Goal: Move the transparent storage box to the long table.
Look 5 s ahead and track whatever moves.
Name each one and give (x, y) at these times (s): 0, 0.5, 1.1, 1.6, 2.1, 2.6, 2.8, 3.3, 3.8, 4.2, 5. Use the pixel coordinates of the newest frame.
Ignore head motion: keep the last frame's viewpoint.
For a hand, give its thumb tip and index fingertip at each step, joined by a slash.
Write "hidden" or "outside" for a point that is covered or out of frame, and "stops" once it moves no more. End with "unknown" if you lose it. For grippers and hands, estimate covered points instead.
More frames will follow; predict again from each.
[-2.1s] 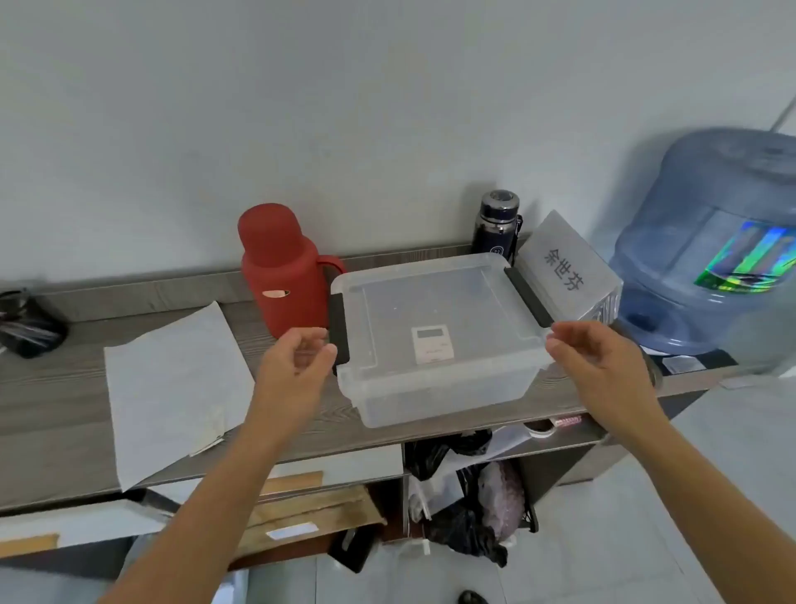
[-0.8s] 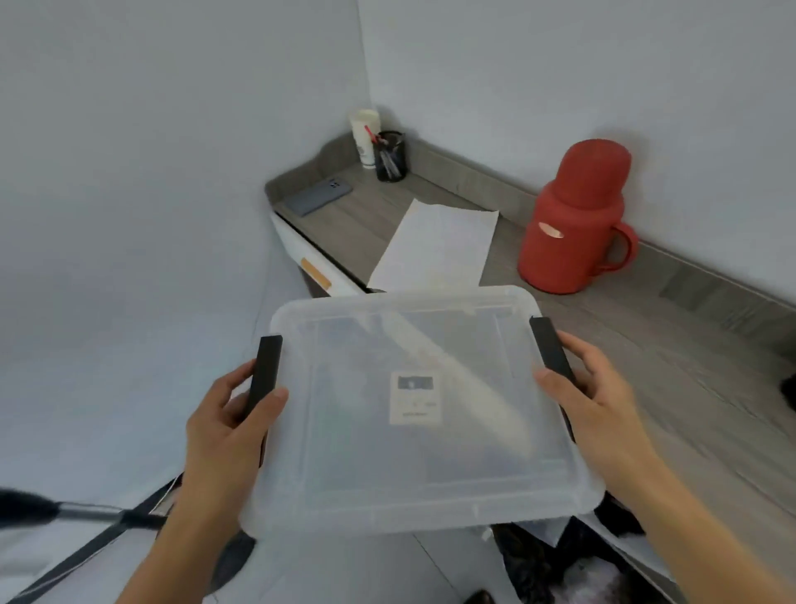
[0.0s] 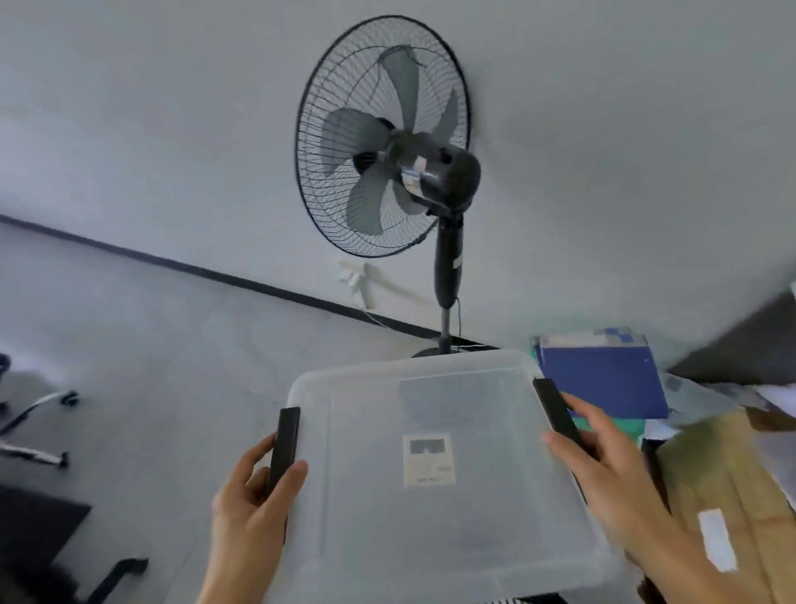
transparent storage box with black latches: (442, 479) (228, 375) (26, 302) outside outside outside outside outside outside outside outside
transparent box lid: (438, 473) (215, 364) (3, 290) outside outside outside outside outside outside outside outside
white electronic timer: (429, 460) (210, 352) (8, 285) outside outside outside outside outside outside outside outside
left hand: (305, 466)/(292, 434) (103, 430)/(71, 424) outside outside outside outside outside outside outside outside outside
right hand: (540, 431)/(545, 395) (276, 293)/(270, 272) (71, 236)/(67, 217) (19, 172)/(15, 159) outside outside outside outside outside outside outside

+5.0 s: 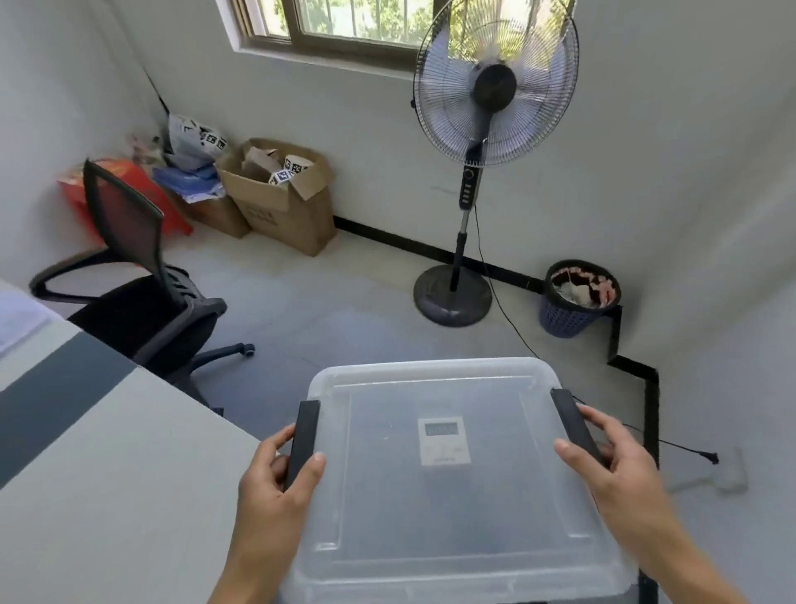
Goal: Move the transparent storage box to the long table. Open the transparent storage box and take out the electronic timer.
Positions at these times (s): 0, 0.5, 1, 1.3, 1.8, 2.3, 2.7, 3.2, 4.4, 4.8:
transparent storage box with black latches: (450, 478) (352, 312) (202, 319) (140, 345) (86, 420) (99, 466) (104, 467) (100, 467) (99, 459) (110, 454)
transparent box lid: (450, 473) (343, 288) (180, 298) (120, 334) (92, 427) (92, 471) (94, 472) (87, 468) outside outside
white electronic timer: (444, 441) (333, 292) (179, 311) (115, 352) (67, 455) (71, 507) stops
left hand: (325, 456)/(311, 426) (257, 319)/(237, 311) (89, 356)/(58, 357) (42, 402)/(4, 416) (76, 465)/(60, 513) (100, 511)/(87, 567) (104, 519)/(89, 572) (111, 517)/(127, 526) (73, 563)/(90, 571) (78, 561)/(96, 568)
right hand: (554, 444)/(564, 406) (384, 233)/(379, 216) (204, 235)/(194, 226) (122, 267)/(127, 265) (7, 366)/(3, 375) (12, 418)/(8, 423) (12, 411)/(31, 412) (35, 400)/(30, 409) outside (60, 497)/(47, 528)

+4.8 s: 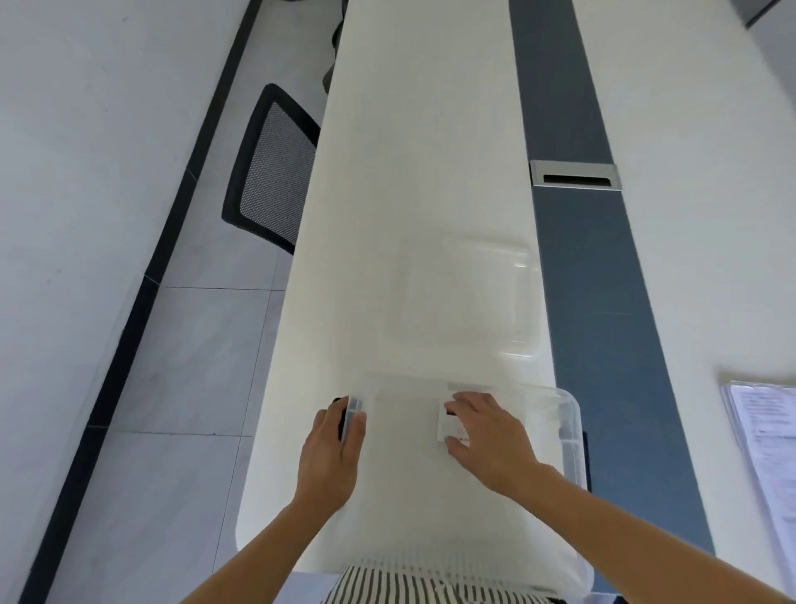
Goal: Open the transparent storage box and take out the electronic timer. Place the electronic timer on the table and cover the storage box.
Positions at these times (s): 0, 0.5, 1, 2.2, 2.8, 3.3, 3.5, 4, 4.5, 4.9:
white electronic timer: (453, 421) (462, 439) (490, 443) (506, 459) (475, 488) (562, 552) (636, 499) (661, 356) (652, 337) (653, 338)
left hand: (360, 410)/(361, 408) (359, 412)/(361, 404) (393, 414)/(395, 371) (495, 506)/(489, 438) (445, 504)/(464, 482) (569, 532)/(566, 509) (600, 461)/(597, 455) (508, 417)/(492, 365) (499, 416)/(485, 368) (362, 419)/(319, 398)
right hand: (449, 432)/(445, 404) (461, 464)/(465, 416) (513, 437)/(472, 426) (573, 456)/(512, 481) outside/(509, 499) outside/(611, 529) (687, 592)/(699, 499) (663, 362)/(691, 359) (658, 331)/(697, 327) (549, 324)/(552, 323)

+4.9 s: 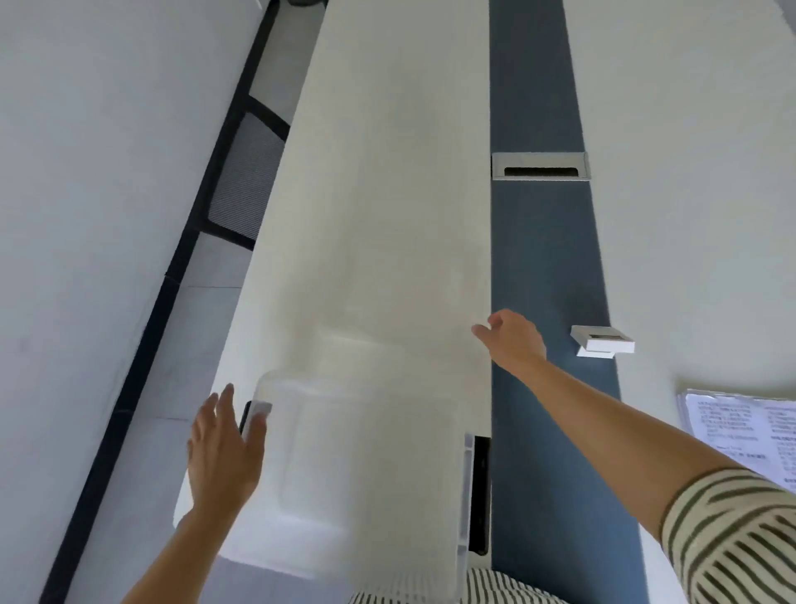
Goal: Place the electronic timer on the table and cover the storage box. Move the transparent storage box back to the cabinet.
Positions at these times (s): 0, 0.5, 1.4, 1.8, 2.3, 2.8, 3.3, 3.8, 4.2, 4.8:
transparent storage box with black latches: (358, 479) (364, 478) (362, 486) (352, 500) (340, 512) (360, 489) (360, 481) (362, 480) (291, 522) outside
transparent box lid: (408, 296) (422, 310) (419, 310) (380, 350) (354, 485) (364, 477) (360, 475) (361, 476) (299, 509) outside
left hand: (263, 415)/(229, 394) (258, 437)/(244, 423) (256, 436)/(245, 425) (237, 433)/(250, 425) (234, 468)/(235, 442) (244, 469)/(237, 435) (247, 457)/(247, 465) (249, 462)/(246, 452) (139, 518)/(145, 483) outside
right hand: (476, 325)/(487, 325) (494, 339)/(503, 352) (494, 346)/(502, 353) (472, 377)/(466, 387) (445, 518)/(463, 562) (444, 532)/(497, 492) (444, 501)/(471, 504) (445, 503)/(472, 500) (386, 539)/(414, 490) outside

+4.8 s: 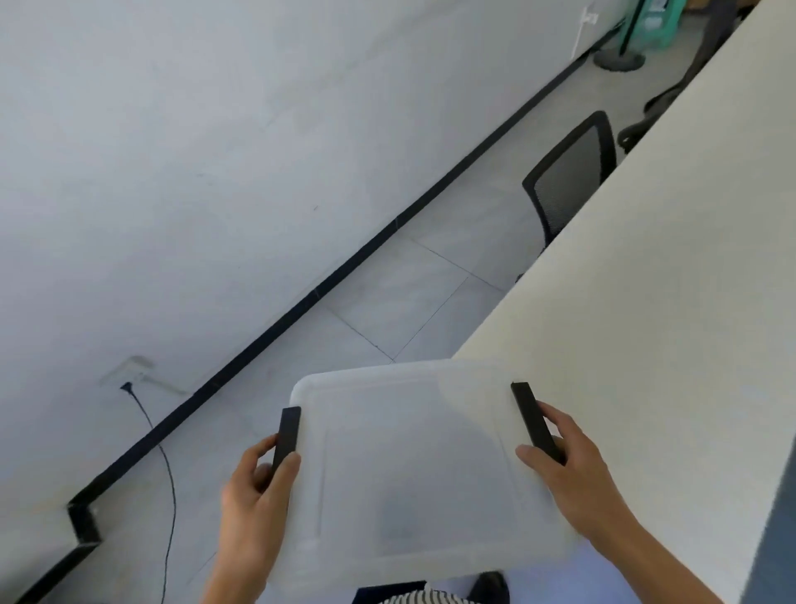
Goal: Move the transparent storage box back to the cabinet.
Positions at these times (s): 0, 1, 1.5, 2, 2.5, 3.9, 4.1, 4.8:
transparent storage box with black latches: (417, 473) (340, 206) (392, 109) (473, 35) outside outside outside outside
transparent box lid: (417, 468) (341, 204) (393, 108) (474, 33) outside outside outside outside
left hand: (299, 456)/(296, 435) (277, 178)/(278, 172) (345, 88)/(346, 87) (440, 14)/(444, 12) outside outside outside outside
right hand: (520, 450)/(524, 405) (402, 215)/(417, 204) (439, 112)/(454, 106) (510, 41)/(529, 39) outside outside outside outside

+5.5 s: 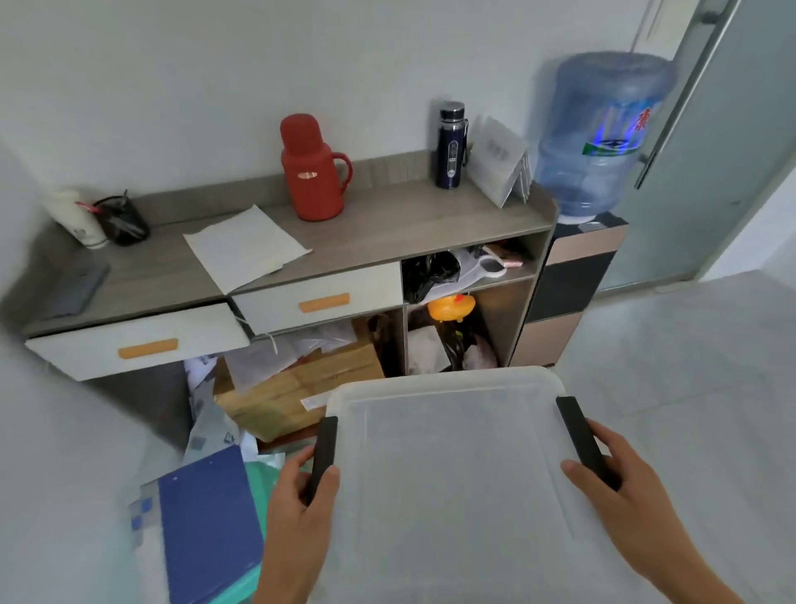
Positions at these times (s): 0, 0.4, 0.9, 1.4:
transparent storage box with black latches: (463, 488) (459, 298) (430, 188) (416, 179)
transparent box lid: (463, 483) (459, 295) (430, 185) (416, 176)
left hand: (336, 462)/(325, 441) (367, 284)/(360, 270) (360, 183)/(352, 173) (361, 176)/(353, 166)
right hand: (564, 465)/(571, 422) (529, 280)/(536, 262) (482, 170)/(490, 155) (460, 164)/(471, 150)

